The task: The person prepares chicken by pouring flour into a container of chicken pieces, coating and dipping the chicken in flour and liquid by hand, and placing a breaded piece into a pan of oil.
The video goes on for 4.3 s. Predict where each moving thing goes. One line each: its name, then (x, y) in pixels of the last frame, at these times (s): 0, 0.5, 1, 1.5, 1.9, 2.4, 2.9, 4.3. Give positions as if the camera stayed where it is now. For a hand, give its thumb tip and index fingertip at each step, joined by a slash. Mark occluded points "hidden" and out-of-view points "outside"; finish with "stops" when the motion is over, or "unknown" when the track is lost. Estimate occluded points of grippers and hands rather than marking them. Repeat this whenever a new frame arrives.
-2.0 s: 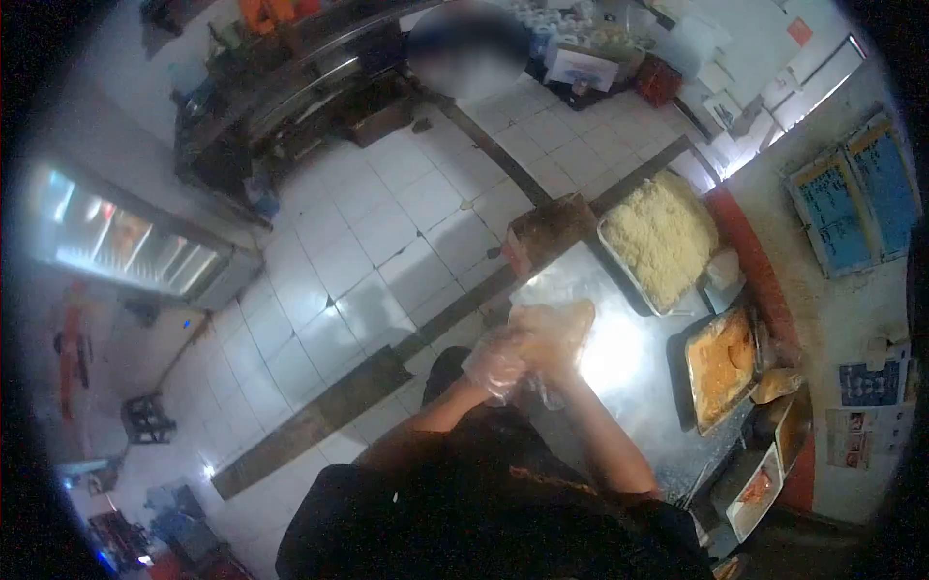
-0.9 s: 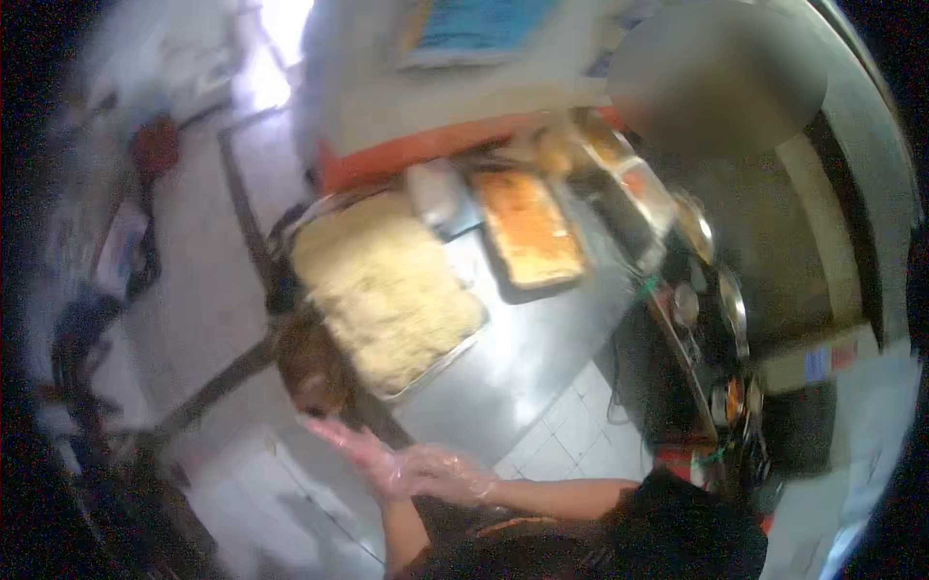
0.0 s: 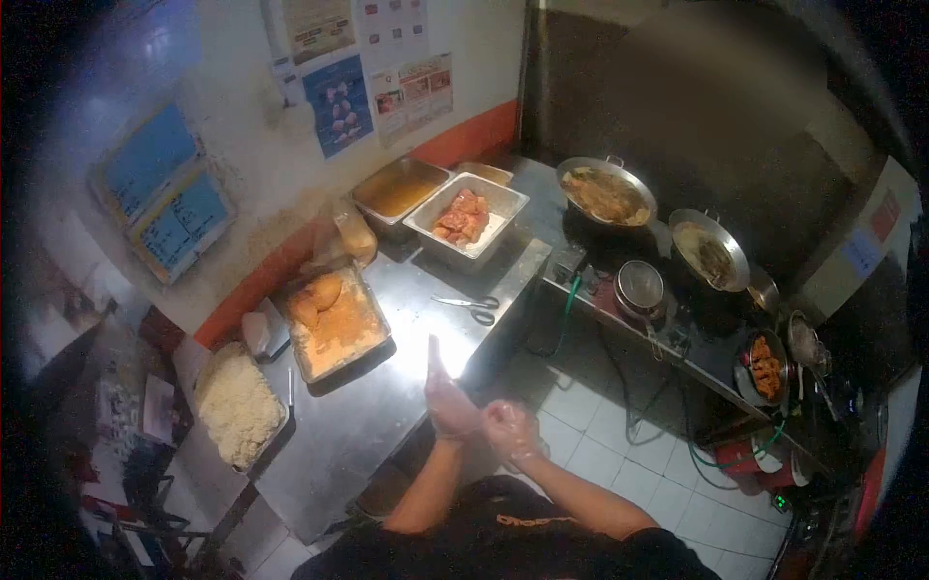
clear plastic flour bag: hidden hidden hidden (338, 220) (338, 220) (335, 225) (307, 211) (473, 161)
left hand: (449, 374)/(431, 340) (516, 294)/(518, 272) (452, 220)/(448, 206) (455, 230)/(445, 233) (446, 212)/(441, 215) (333, 203)/(319, 208) (298, 202)/(292, 209) (448, 177)/(444, 177)
right hand: (483, 419)/(486, 417) (513, 289)/(527, 257) (485, 189)/(494, 184) (472, 218)/(476, 219) (482, 202)/(485, 205) (498, 191)/(496, 188) (486, 187)/(483, 186) (505, 143)/(502, 140)

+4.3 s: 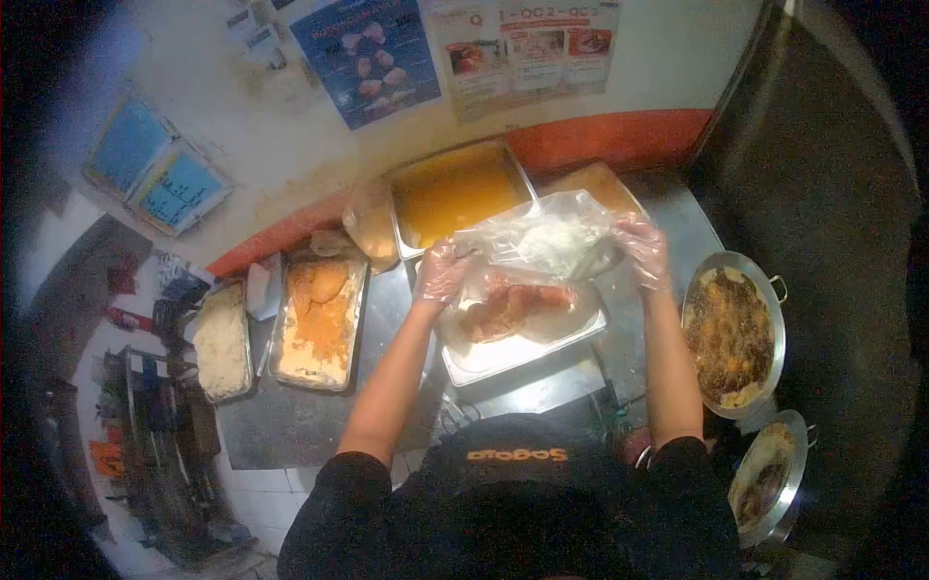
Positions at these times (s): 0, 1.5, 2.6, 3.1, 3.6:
clear plastic flour bag: (540, 241) (537, 227) (525, 249) (474, 270) (227, 426)
left hand: (477, 256)/(475, 249) (498, 257)/(494, 245) (482, 276)/(478, 271) (418, 270)/(425, 253) (212, 482)/(211, 481)
right hand: (613, 236)/(612, 225) (602, 190)/(597, 182) (598, 205)/(589, 199) (618, 258)/(621, 243) (439, 336)/(436, 312)

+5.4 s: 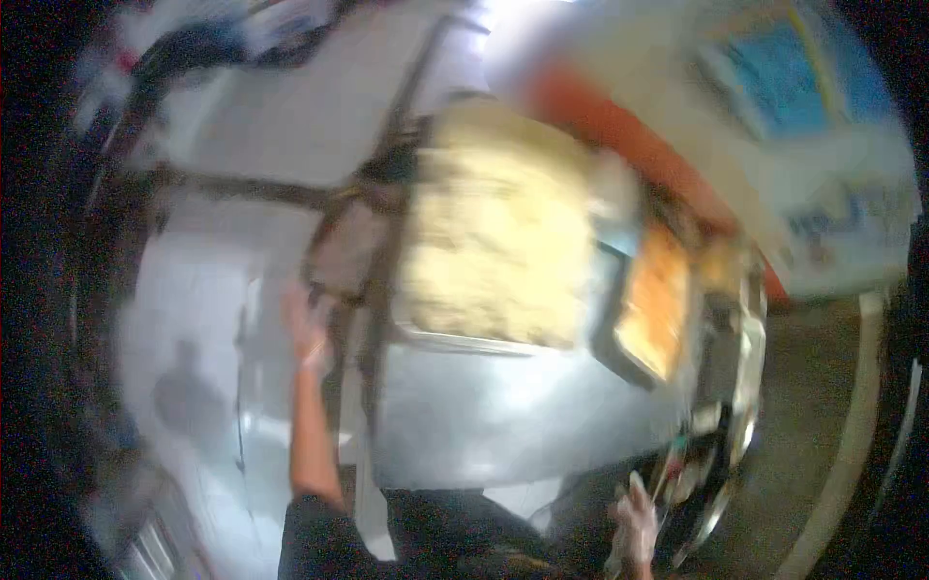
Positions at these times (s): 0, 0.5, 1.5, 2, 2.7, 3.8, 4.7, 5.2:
metal tray of orange breading: (653, 302) (653, 302) (653, 302) (653, 302) (653, 302) (653, 302) (653, 358) (720, 364)
left hand: (323, 308)/(301, 292) (678, 533)/(665, 503) (765, 411)/(774, 392) (736, 370)/(726, 361) (729, 374)/(716, 363) (752, 369)/(747, 361) (703, 391)/(694, 382) (760, 380)/(760, 375)
right hand: (624, 504)/(638, 477) (749, 450)/(755, 440) (734, 346)/(741, 333) (744, 366)/(744, 349) (755, 376)/(747, 372) (751, 379)/(745, 380) (743, 369)/(734, 371) (744, 369)/(738, 371)

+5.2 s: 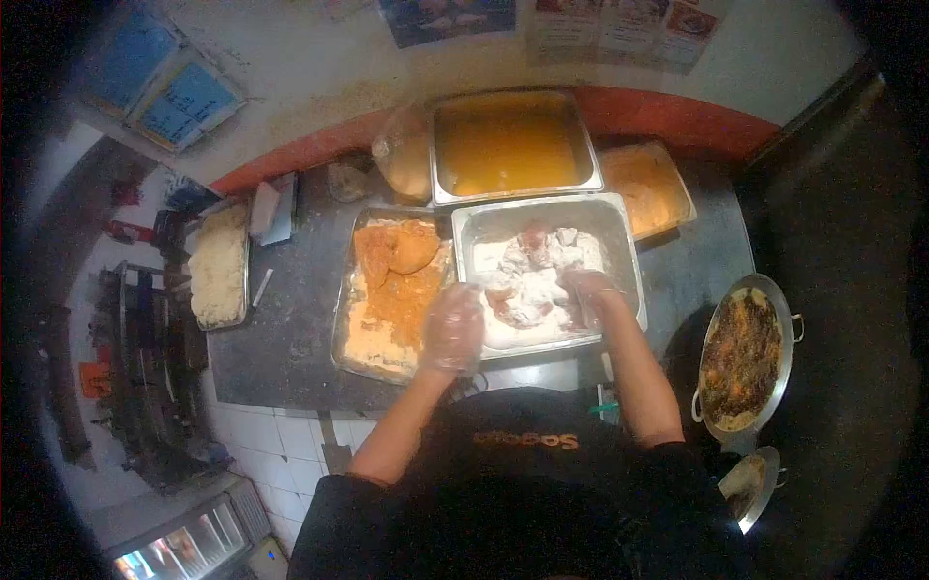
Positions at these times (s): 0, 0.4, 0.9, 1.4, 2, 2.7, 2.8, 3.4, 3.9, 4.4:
left hand: (476, 300)/(480, 290) (522, 261)/(512, 258) (518, 241)/(528, 251) (529, 258)/(527, 271) (518, 291)/(532, 298) (515, 312)/(511, 305) (510, 303)/(502, 294) (508, 269)/(498, 268) (498, 269)/(510, 278) (520, 292)/(530, 293)
right hand: (559, 280)/(561, 286) (579, 250)/(579, 253) (563, 251)/(556, 251) (554, 277)/(559, 277) (569, 318)/(577, 315) (573, 277)/(570, 279) (557, 275)/(559, 275) (570, 259)/(574, 256) (566, 264)/(561, 260) (556, 279)/(550, 281)

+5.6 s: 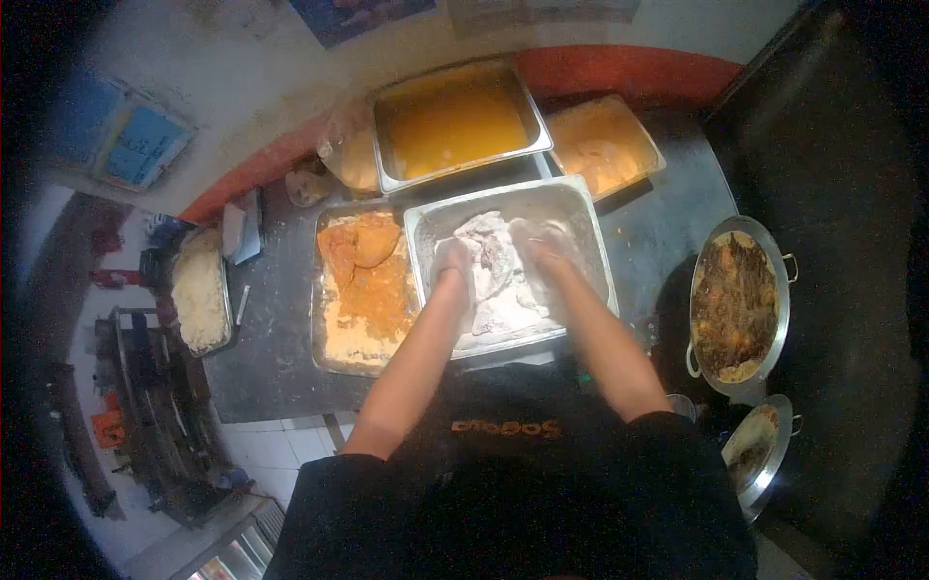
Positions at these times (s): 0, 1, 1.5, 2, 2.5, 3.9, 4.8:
floured chicken piece: hidden hidden hidden hidden (466, 244) (451, 243) (334, 330)
floured chicken piece: hidden hidden hidden hidden (550, 230) (523, 219) (432, 282)
left hand: (467, 240)/(483, 239) (487, 251)/(487, 254) (480, 277)/(472, 269) (498, 298)/(504, 277) (486, 266)/(462, 238) (471, 253)/(463, 247) (414, 300)/(416, 282)
right hand: (509, 231)/(516, 233) (529, 257)/(542, 226) (536, 251)/(542, 223) (493, 256)/(500, 240) (534, 247)/(536, 236) (544, 224)/(546, 227) (483, 247)/(492, 242)

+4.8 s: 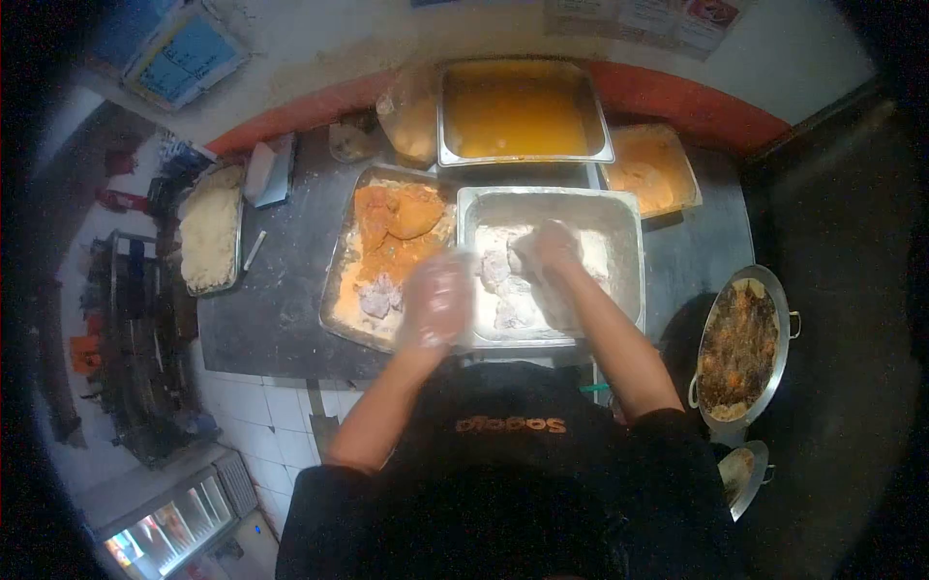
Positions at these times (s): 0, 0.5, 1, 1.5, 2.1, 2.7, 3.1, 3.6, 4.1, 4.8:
floured chicken piece: (480, 264) (420, 289) (420, 289) (420, 289) (420, 289) (420, 289) (420, 289) (420, 289) (420, 289) hidden
floured chicken piece: (528, 249) (567, 231) (482, 272) hidden hidden hidden hidden hidden hidden hidden
floured chicken piece: (496, 270) (493, 253) (408, 266) (382, 272) hidden hidden hidden hidden hidden hidden
floured chicken piece: hidden hidden (580, 254) (564, 263) (390, 321) (390, 318) (390, 318) (390, 318) (390, 318) hidden
floured chicken piece: hidden hidden hidden hidden hidden (523, 241) (555, 245) (562, 242) (581, 233) (550, 127)
floured chicken piece: hidden hidden hidden (516, 307) (516, 307) (501, 302) (513, 277) (535, 248) (517, 222) (504, 121)
left hand: (467, 281)/(473, 263) (501, 264)/(498, 259) (414, 292)/(400, 264) (393, 281)/(389, 262) (374, 292)/(387, 276) (523, 310)/(515, 303) (515, 280)/(514, 275) (537, 258)/(530, 255) (516, 238)/(515, 221) (512, 124)/(506, 125)
right hand: (530, 243)/(538, 239) (568, 240)/(572, 229) (497, 282)/(495, 273) (563, 257)/(565, 250) (520, 266)/(518, 250) (542, 248)/(542, 233) (562, 253)/(564, 230) (565, 246)/(569, 234) (589, 237)/(584, 221) (548, 123)/(553, 121)

